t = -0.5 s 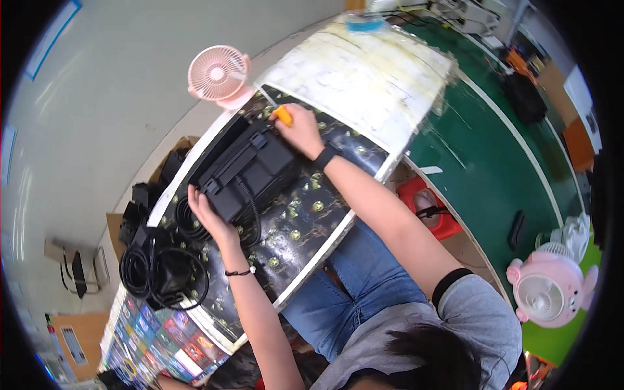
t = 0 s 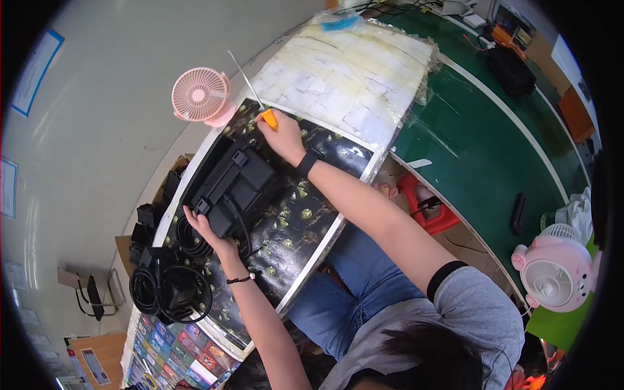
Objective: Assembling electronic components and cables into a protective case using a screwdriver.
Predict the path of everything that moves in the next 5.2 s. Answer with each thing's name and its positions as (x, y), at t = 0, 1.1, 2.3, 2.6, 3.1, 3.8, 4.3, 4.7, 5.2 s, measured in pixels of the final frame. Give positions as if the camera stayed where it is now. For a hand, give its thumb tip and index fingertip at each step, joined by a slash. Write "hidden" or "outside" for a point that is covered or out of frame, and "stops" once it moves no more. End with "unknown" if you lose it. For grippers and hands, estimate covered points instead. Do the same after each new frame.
orange-handled screwdriver: (259, 103) (482, 63) (476, 63) (471, 59) (459, 52) (485, 48) (406, 36) (299, 146) (259, 262)
black case with coiled cable: (230, 187) (230, 191) (227, 199) (228, 199) (229, 199) (231, 198) (242, 185) (223, 207) (178, 276)
black case with red-wired cable: (511, 70) (511, 70) (511, 70) (511, 70) (475, 31) (463, 17) (382, 56) (284, 139) (237, 214)
right hand: (260, 121)/(262, 120) (482, 64)/(485, 59) (481, 68)/(480, 60) (480, 70)/(477, 63) (469, 61)/(466, 52) (471, 43)/(473, 49) (384, 46)/(382, 49) (293, 166)/(296, 166) (264, 280)/(264, 277)

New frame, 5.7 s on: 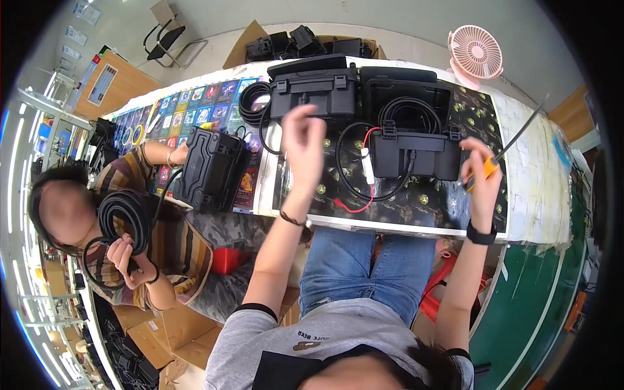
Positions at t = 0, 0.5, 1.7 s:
orange-handled screwdriver: (501, 154) (481, 106) (491, 117)
black case with red-wired cable: (411, 132) (431, 113) (423, 112)
left hand: (322, 122)/(312, 106) (406, 120)/(401, 92) (368, 92)/(371, 79)
right hand: (470, 154)/(463, 141) (473, 111)/(463, 104) (464, 129)/(470, 105)

